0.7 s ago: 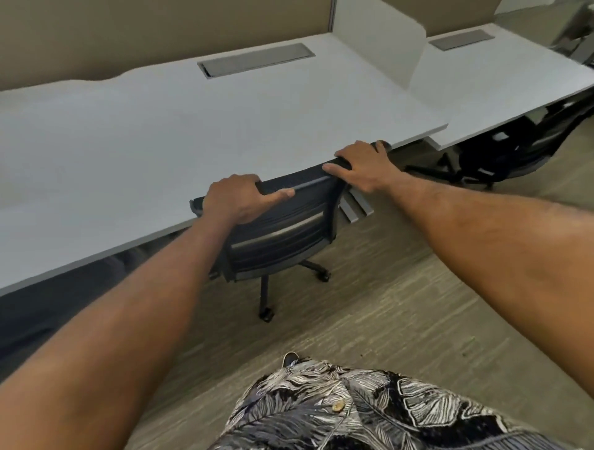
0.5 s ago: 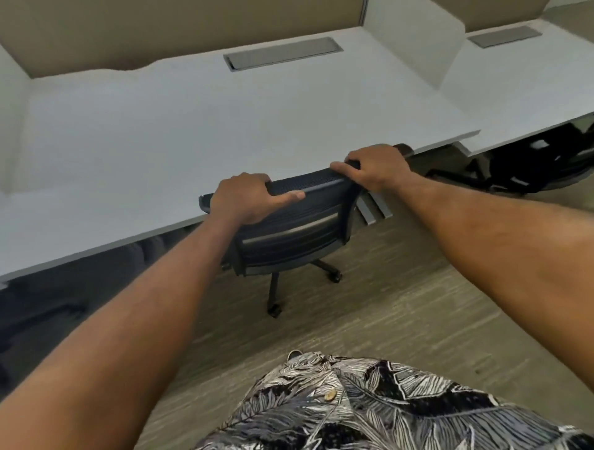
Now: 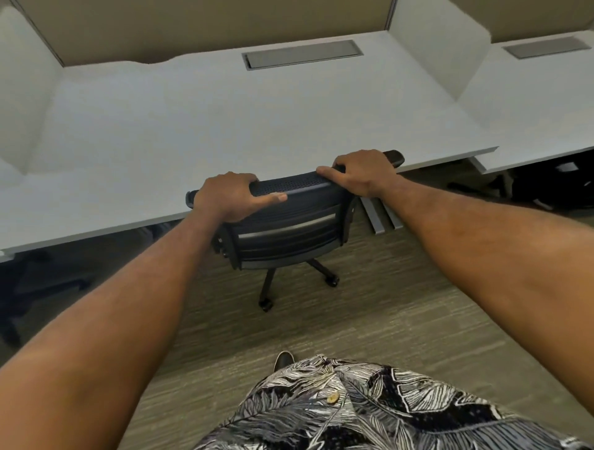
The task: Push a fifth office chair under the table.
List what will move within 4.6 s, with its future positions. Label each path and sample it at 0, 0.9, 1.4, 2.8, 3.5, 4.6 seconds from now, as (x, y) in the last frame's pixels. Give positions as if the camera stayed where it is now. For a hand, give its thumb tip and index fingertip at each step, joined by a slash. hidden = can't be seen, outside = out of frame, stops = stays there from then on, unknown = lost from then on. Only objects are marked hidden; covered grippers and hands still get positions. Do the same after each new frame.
black mesh office chair: (288, 223) (275, 222) stops
left hand: (286, 195)/(255, 193) (481, 276)/(465, 225) outside outside outside outside
right hand: (317, 171)/(339, 177) (512, 280)/(538, 250) outside outside outside outside

